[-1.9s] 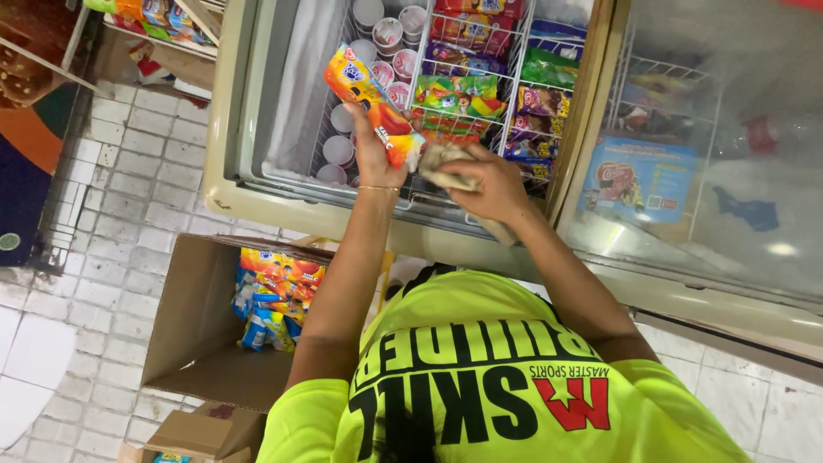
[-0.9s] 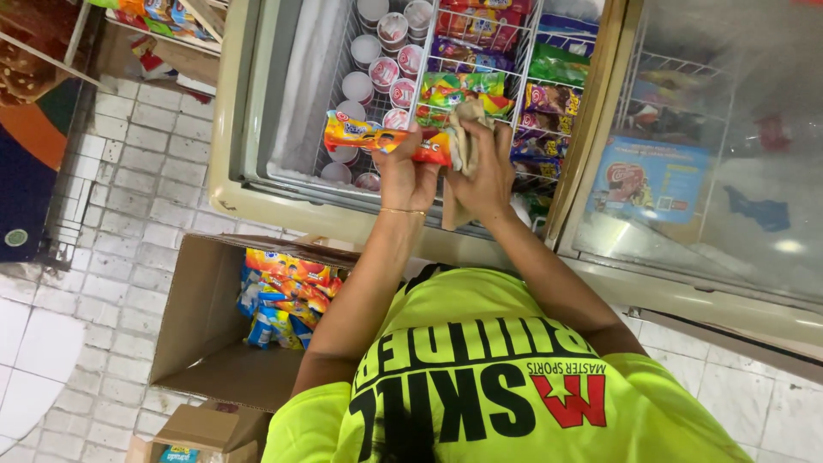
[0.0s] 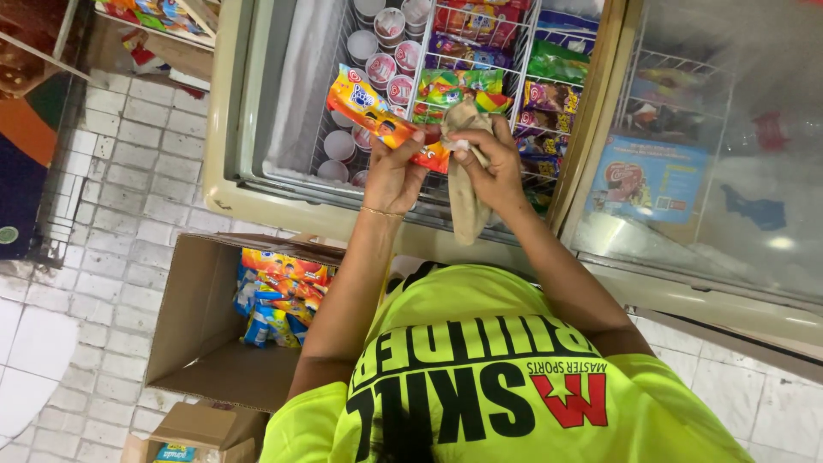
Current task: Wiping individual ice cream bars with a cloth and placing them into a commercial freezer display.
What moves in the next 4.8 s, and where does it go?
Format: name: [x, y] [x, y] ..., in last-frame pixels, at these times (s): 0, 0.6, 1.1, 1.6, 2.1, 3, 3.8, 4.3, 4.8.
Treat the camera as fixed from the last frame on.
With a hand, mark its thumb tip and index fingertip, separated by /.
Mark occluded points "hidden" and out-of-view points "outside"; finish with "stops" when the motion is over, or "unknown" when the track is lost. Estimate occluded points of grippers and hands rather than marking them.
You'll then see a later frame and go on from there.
beige cloth: [465, 167] [507, 185] [507, 184] [499, 176] [502, 204] [532, 146] [473, 176] [469, 173] [398, 265]
orange wrapped ice cream bar: [388, 121] [396, 119] [403, 124] [431, 127] [463, 129] [439, 137] [427, 175] [404, 194] [338, 199]
left hand: [417, 135]/[408, 118] [410, 132]/[411, 118] [390, 116]/[419, 123] [453, 139]/[442, 133] [484, 176]/[463, 124] [431, 130]/[451, 133] [397, 156]/[439, 169] [369, 179]/[419, 174] [312, 193]/[356, 183]
right hand: [454, 151]/[454, 135] [477, 162]/[475, 130] [487, 157]/[487, 132] [480, 167]/[487, 126] [483, 174]/[483, 148] [572, 112]/[560, 96] [458, 173]/[467, 138] [452, 158]/[462, 126] [383, 284]/[366, 255]

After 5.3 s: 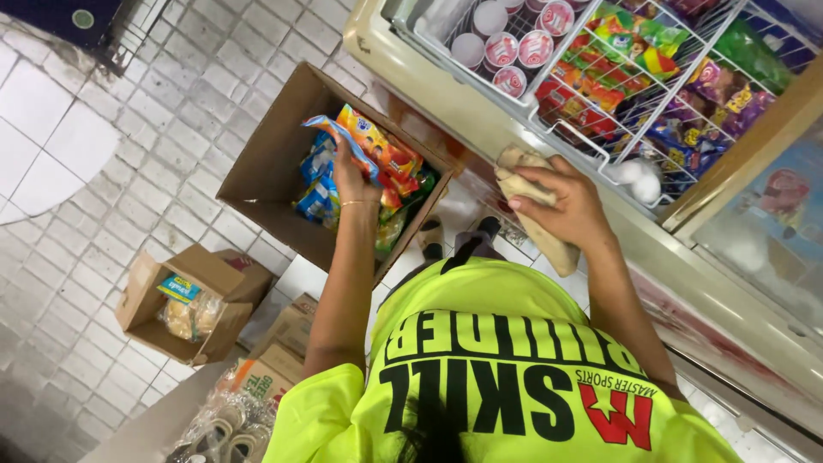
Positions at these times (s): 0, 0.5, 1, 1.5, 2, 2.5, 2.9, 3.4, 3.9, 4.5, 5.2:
beige cloth: [536, 208] [543, 217] [619, 208] [634, 217] [660, 207] [658, 209] [651, 215] [673, 199] [608, 150] [646, 149] [595, 175]
orange wrapped ice cream bar: [345, 147] [361, 145] [370, 161] stops
orange wrapped ice cream bar: hidden hidden hidden hidden hidden [551, 120] [559, 119] [596, 90] [626, 80] [581, 119] [591, 81]
left hand: [339, 133]/[360, 140] [383, 168]/[363, 167] [400, 122]/[362, 103] [580, 103]/[581, 94] [534, 124]/[529, 111] [530, 131]/[531, 116] [551, 113]/[558, 94] [577, 93]/[572, 92] [556, 154]/[591, 101] [523, 185]/[558, 119] [580, 102]/[590, 101]
right hand: [511, 205]/[516, 171] [521, 215]/[531, 183] [606, 188]/[624, 164] [646, 182]/[643, 169] [676, 176]/[671, 161] [672, 176]/[663, 170] [672, 185]/[669, 167] [714, 160]/[693, 141] [612, 137]/[629, 110] [649, 112]/[670, 90] [595, 143]/[606, 123]

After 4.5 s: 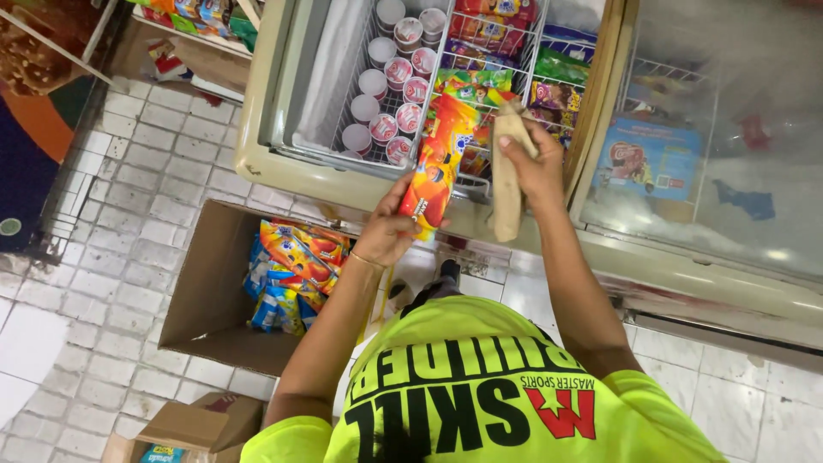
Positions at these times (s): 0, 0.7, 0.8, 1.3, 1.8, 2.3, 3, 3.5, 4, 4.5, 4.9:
beige cloth: [509, 170] [477, 202] [474, 207] [466, 191] [500, 122] [465, 155] [492, 175] [504, 179] [574, 199] [572, 212] [573, 211]
orange wrapped ice cream bar: [438, 165] [445, 132] [441, 126] [456, 135] [453, 166] [429, 143] [263, 262] [296, 243] [276, 251] stops
left hand: [415, 231]/[424, 169] [441, 150]/[457, 145] [427, 135]/[462, 138] [422, 133]/[461, 151] [442, 163]/[454, 162] [415, 137]/[436, 138] [258, 269]/[264, 257] [316, 253]/[306, 245] [373, 170]/[372, 164] [488, 178]/[476, 168] [489, 181]/[477, 174]
right hand: [497, 141]/[506, 120] [465, 178]/[468, 160] [463, 180]/[466, 161] [453, 198]/[453, 168] [480, 116]/[488, 86] [453, 146]/[456, 122] [479, 168]/[478, 146] [493, 166]/[495, 143] [580, 171]/[583, 156] [574, 193]/[574, 178] [572, 189]/[572, 173]

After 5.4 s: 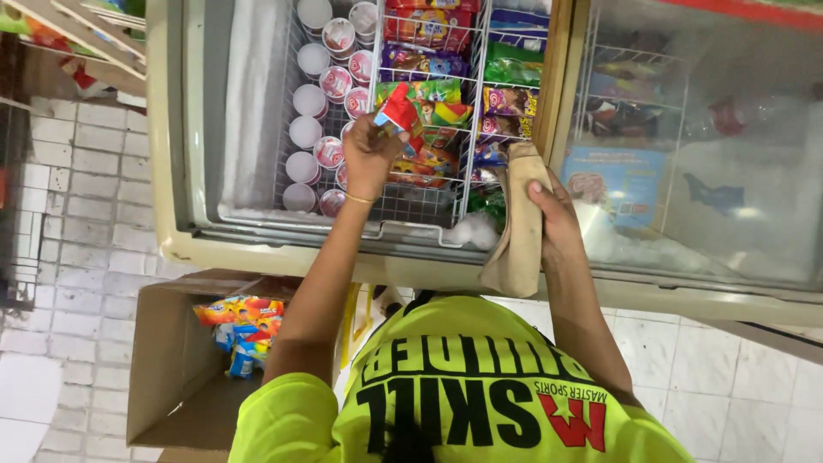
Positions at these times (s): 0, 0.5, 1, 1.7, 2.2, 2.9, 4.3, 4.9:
beige cloth: [519, 225] [422, 262] [368, 304] [490, 242] [510, 231] [500, 187] [473, 236] [442, 178]
orange wrapped ice cream bar: [397, 113] [337, 218] [283, 302] [385, 347] [457, 295] [397, 238] [341, 214] [407, 223]
left hand: [408, 137]/[395, 121] [336, 166]/[319, 145] [275, 235]/[301, 199] [369, 267]/[397, 230] [464, 260]/[432, 194] [414, 217]/[406, 185] [331, 206]/[345, 181] [383, 206]/[395, 184]
right hand: [531, 185]/[525, 163] [398, 238]/[395, 196] [354, 314]/[342, 284] [473, 225]/[476, 164] [477, 235]/[468, 183] [472, 177]/[476, 136] [449, 215]/[449, 201] [417, 191]/[416, 158]

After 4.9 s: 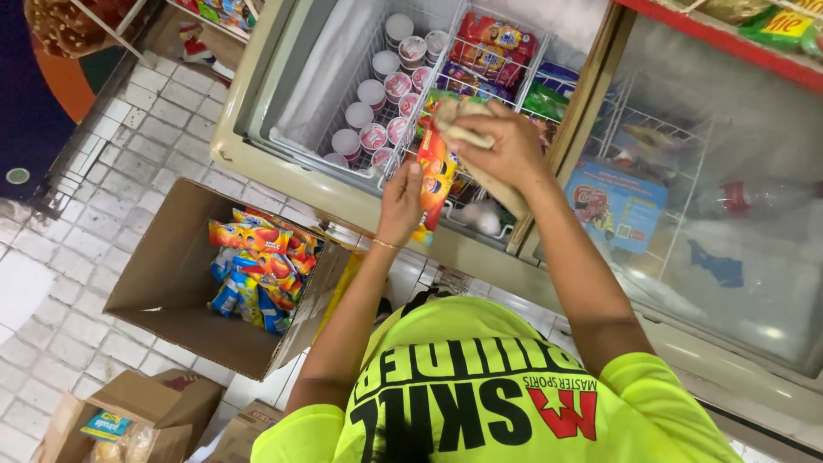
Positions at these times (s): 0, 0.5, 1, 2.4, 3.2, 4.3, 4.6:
beige cloth: [473, 144] [461, 167] [437, 216] [572, 224] [579, 235] [573, 229] [529, 208]
orange wrapped ice cream bar: [435, 174] [420, 174] [391, 170] [291, 236] stops
orange wrapped ice cream bar: hidden hidden hidden hidden [465, 192] [475, 152] [470, 158]
left hand: [415, 164]/[426, 158] [402, 165]/[419, 167] [368, 159]/[405, 153] [270, 262]/[237, 259] [460, 196]/[458, 189] [467, 168]/[461, 157] [472, 175]/[480, 146]
right hand: [450, 149]/[457, 123] [444, 170]/[447, 142] [415, 222]/[415, 195] [605, 206]/[577, 187] [601, 215]/[581, 204] [590, 207]/[594, 189] [523, 201]/[532, 178]

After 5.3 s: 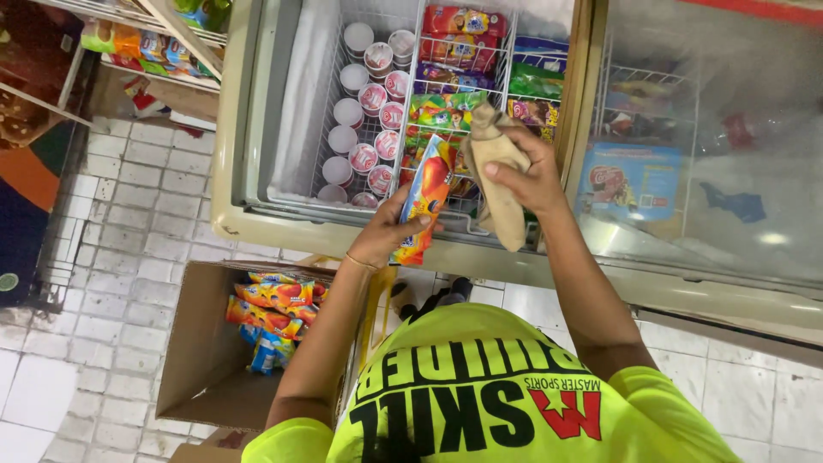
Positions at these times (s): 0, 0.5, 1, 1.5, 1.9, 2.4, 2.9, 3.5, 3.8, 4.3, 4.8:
beige cloth: [496, 174] [510, 193] [476, 212] [487, 223] [510, 167] [484, 196] [463, 249] [438, 252] [500, 246] [474, 247] [548, 231]
orange wrapped ice cream bar: [424, 201] [448, 221] [419, 136] [435, 157] [451, 177] [454, 160] [404, 163] [358, 181] [230, 261] [276, 280] [289, 265]
left hand: [430, 224]/[430, 184] [451, 229]/[464, 196] [438, 149]/[424, 128] [397, 146]/[431, 140] [427, 160]/[445, 171] [435, 159]/[444, 158] [374, 151]/[401, 144] [342, 179]/[338, 171] [210, 268]/[218, 255] [286, 271]/[268, 279] [313, 207]/[307, 199]
right hand: [488, 166]/[490, 134] [495, 186]/[500, 155] [486, 179]/[497, 162] [475, 215]/[483, 188] [495, 169]/[511, 141] [482, 170]/[488, 148] [437, 226]/[428, 194] [426, 263]/[417, 234] [482, 238]/[483, 216] [459, 239]/[464, 213] [540, 209]/[548, 191]

